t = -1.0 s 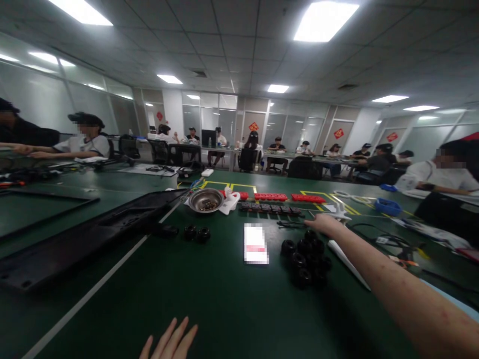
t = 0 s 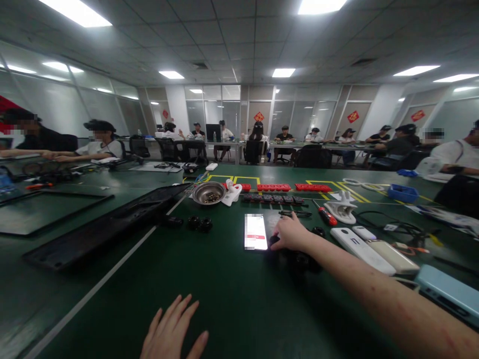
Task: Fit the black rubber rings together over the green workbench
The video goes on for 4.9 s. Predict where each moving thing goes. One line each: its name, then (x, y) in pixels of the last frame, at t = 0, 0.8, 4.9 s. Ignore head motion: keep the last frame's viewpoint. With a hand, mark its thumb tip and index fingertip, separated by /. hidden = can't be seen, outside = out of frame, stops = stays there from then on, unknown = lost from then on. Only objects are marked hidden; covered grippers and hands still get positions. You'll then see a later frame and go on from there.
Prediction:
black rubber ring: (275, 242) (266, 274) (276, 277)
left hand: (204, 329)/(199, 303) (271, 275)/(263, 256) (265, 259)/(271, 282)
right hand: (273, 248)/(275, 239) (268, 259)/(264, 271) (273, 276)/(273, 272)

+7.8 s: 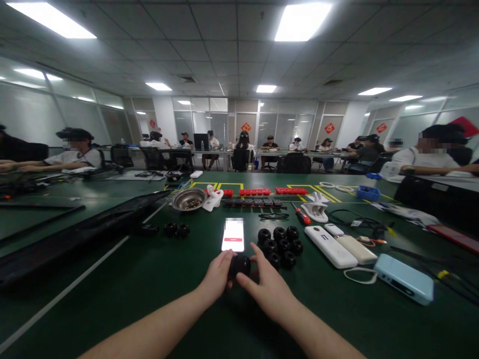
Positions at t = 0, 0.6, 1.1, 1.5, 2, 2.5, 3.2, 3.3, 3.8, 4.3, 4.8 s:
black rubber ring: (240, 265) (243, 265) (241, 267) (243, 265) (244, 266) (240, 263) (241, 298) (241, 302) (237, 296) stops
left hand: (234, 250)/(238, 259) (242, 257)/(243, 259) (245, 260)/(243, 259) (244, 260)/(244, 259) (244, 258)/(243, 260) (243, 257)/(242, 259) (247, 312)/(246, 290) (246, 316)/(247, 292) (240, 295)/(242, 288) (241, 294)/(240, 286) (242, 301)/(242, 288)
right hand: (241, 274)/(247, 247) (248, 260)/(247, 256) (246, 262)/(246, 260) (244, 271)/(245, 251) (246, 274)/(247, 247) (247, 273)/(242, 253) (249, 322)/(244, 286) (251, 310)/(243, 296) (248, 306)/(245, 294) (247, 305)/(251, 301) (247, 306)/(248, 302)

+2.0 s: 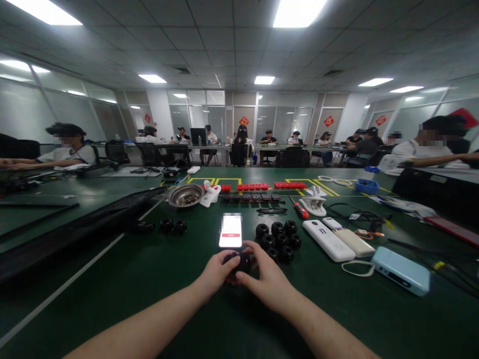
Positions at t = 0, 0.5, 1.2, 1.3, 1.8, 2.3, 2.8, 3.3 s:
black rubber ring: (242, 262) (237, 259) (238, 294) (238, 299) (234, 293) (235, 290) (235, 292) (237, 295)
left hand: (241, 254)/(241, 256) (240, 253)/(240, 255) (244, 309)/(243, 286) (243, 313)/(244, 288) (237, 292)/(239, 284) (238, 291)/(238, 282) (239, 297)/(239, 283) (241, 295)/(240, 281)
right hand: (243, 270)/(244, 243) (244, 269)/(240, 249) (246, 318)/(242, 282) (247, 307)/(241, 292) (245, 303)/(242, 290) (244, 301)/(248, 297) (245, 302)/(246, 298) (243, 311)/(243, 296)

